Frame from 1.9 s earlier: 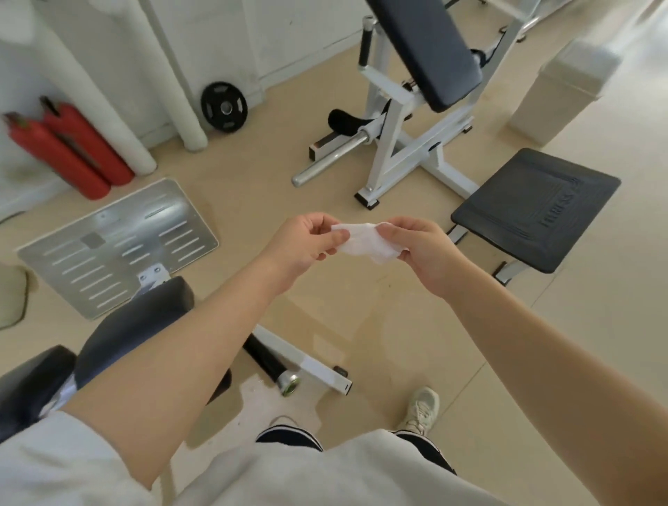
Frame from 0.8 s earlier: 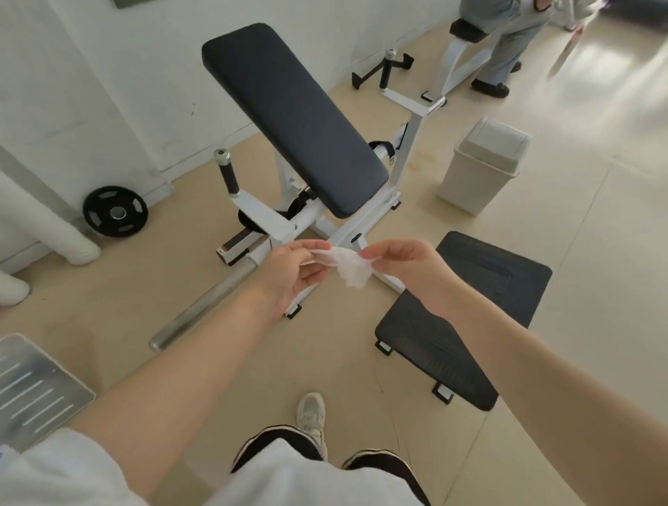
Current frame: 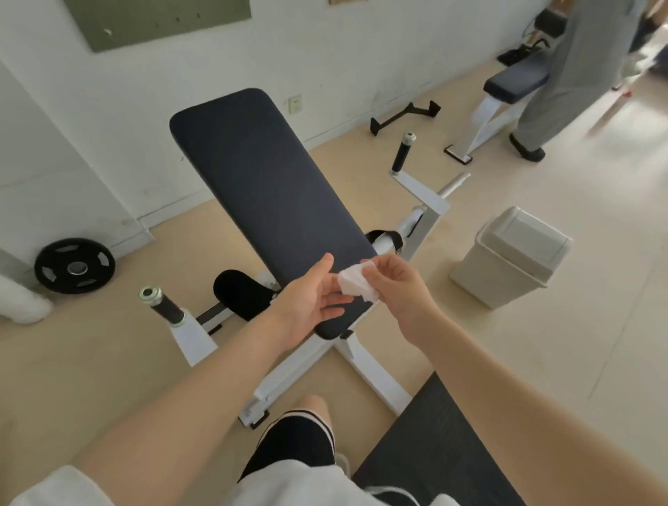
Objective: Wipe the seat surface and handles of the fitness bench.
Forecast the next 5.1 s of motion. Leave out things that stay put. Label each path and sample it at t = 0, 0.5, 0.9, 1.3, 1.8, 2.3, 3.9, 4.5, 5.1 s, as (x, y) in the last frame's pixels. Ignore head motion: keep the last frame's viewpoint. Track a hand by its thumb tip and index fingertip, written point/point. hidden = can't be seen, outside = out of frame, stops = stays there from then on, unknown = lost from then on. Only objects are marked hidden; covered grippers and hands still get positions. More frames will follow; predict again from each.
white cleaning wipe: (356, 281) (321, 177) (275, 133) (213, 119) (205, 152) (182, 144) (210, 118) (226, 128) (233, 133)
left hand: (334, 259)/(360, 274) (315, 176)/(308, 175) (238, 159)/(211, 145) (232, 174)/(193, 141) (240, 187)/(199, 163) (242, 191)/(202, 172) (228, 173)/(193, 151) (252, 149)/(202, 150) (252, 152)/(202, 148)
right hand: (363, 265)/(363, 270) (316, 172)/(312, 167) (275, 130)/(269, 133) (216, 117)/(208, 115) (219, 150)/(199, 143) (194, 142)/(190, 144) (221, 116)/(214, 118) (238, 126)/(230, 129) (247, 135)/(240, 136)

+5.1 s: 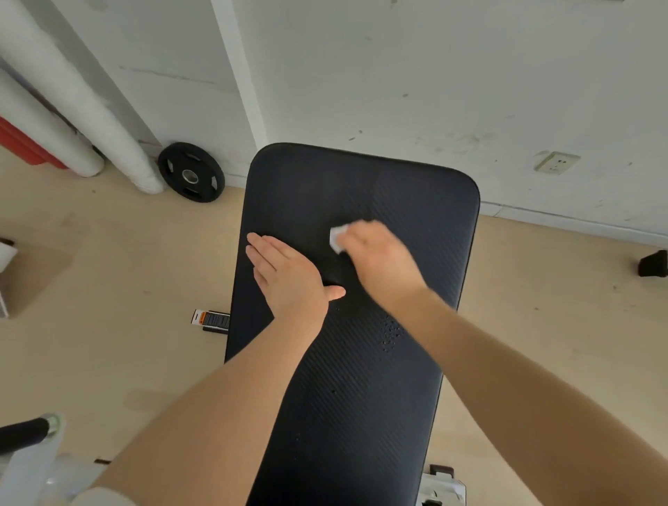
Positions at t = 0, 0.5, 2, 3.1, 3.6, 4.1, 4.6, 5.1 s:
white cleaning wipe: (339, 238) (365, 231) (418, 182) (433, 204) (453, 187) (456, 219) (423, 288) (400, 323)
left hand: (344, 286)/(262, 230) (345, 285)/(264, 229) (381, 281)/(332, 216) (388, 288)/(333, 220) (389, 287)/(333, 221) (384, 285)/(330, 220) (378, 288)/(335, 218) (334, 375)/(303, 295)
right hand: (359, 256)/(345, 250) (382, 249)/(369, 242) (436, 194)/(418, 192) (452, 216)/(435, 218) (472, 197)/(455, 199) (474, 231)/(458, 229) (441, 293)/(424, 288) (420, 330)/(402, 325)

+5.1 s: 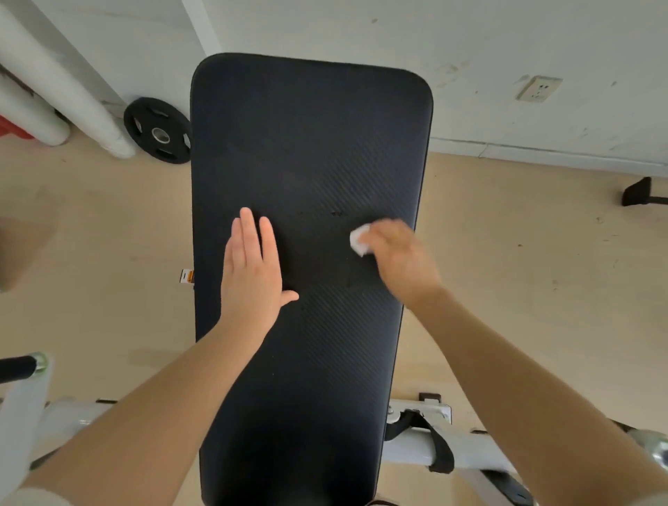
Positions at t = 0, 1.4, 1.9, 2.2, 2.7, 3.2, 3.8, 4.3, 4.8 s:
white cleaning wipe: (360, 239) (283, 253) (271, 240) (276, 175) (258, 179) (242, 203) (200, 231) (208, 248) (198, 214)
left hand: (299, 293)/(260, 216) (250, 288)/(207, 218) (245, 293)/(205, 221) (243, 294)/(205, 222) (237, 295)/(203, 222) (238, 294)/(203, 222) (178, 256)/(175, 219) (162, 262)/(183, 249) (189, 289)/(195, 247)
right hand: (378, 243)/(363, 241) (297, 259)/(285, 258) (285, 253)/(274, 249) (286, 185)/(279, 181) (270, 210)/(253, 200) (244, 215)/(245, 222) (207, 248)/(202, 243) (229, 271)/(213, 266) (198, 211)/(207, 217)

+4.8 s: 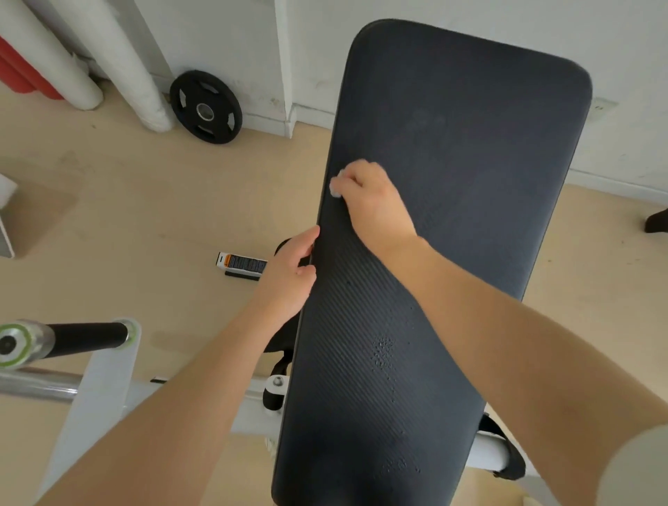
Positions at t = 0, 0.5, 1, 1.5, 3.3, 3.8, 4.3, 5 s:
white cleaning wipe: (336, 185) (370, 174) (401, 170) (407, 213) hidden (505, 289) (500, 316) (402, 389)
left hand: (312, 264)/(318, 220) (336, 292)/(316, 223) (334, 293)/(315, 223) (334, 293)/(316, 224) (428, 362)/(409, 289) (427, 361)/(409, 289) (427, 366)/(390, 302) (374, 389)/(320, 323)
right hand: (341, 181)/(340, 190) (389, 173)/(374, 172) (404, 166)/(400, 172) (420, 213)/(407, 214) unknown

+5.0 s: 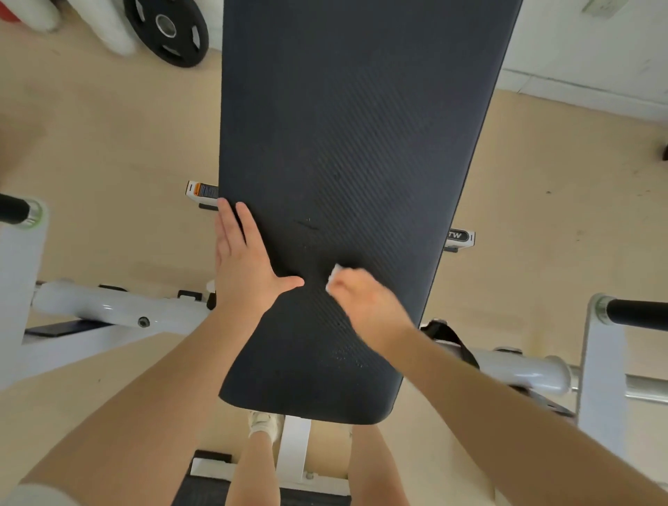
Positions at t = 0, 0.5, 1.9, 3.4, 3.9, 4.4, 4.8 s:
white cleaning wipe: (334, 276) (308, 253) (241, 120) (272, 307) (273, 337) (225, 334) (233, 274)
left hand: (305, 276)/(237, 199) (297, 279)/(236, 198) (191, 218)/(207, 179) (242, 304)/(208, 253) (228, 326)/(212, 273) (206, 310)/(225, 271) (210, 300)/(227, 286)
right hand: (336, 286)/(325, 275) (319, 273)/(303, 256) (244, 132)/(237, 130) (289, 328)/(273, 312) (280, 357)/(256, 338) (227, 339)/(232, 349) (250, 277)/(236, 270)

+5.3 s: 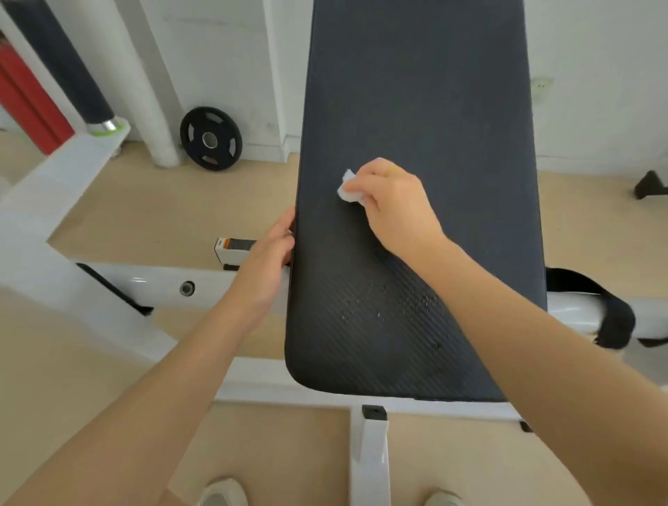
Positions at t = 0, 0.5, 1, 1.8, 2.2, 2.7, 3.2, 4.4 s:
white cleaning wipe: (350, 188) (362, 224) (367, 288) (435, 201) (426, 249) (430, 335) (448, 335) (464, 320)
left hand: (294, 235)/(315, 194) (330, 320)/(311, 235) (343, 340)/(311, 235) (394, 323)/(383, 223) (395, 325)/(382, 223) (394, 326)/(384, 225) (408, 329)/(409, 237) (465, 323)/(434, 229)
right hand: (359, 196)/(345, 196) (377, 233)/(358, 234) (376, 299)/(370, 301) (449, 218)/(433, 213) (439, 266)/(425, 260) (444, 346)/(433, 352) (464, 345)/(451, 350) (485, 329)/(471, 331)

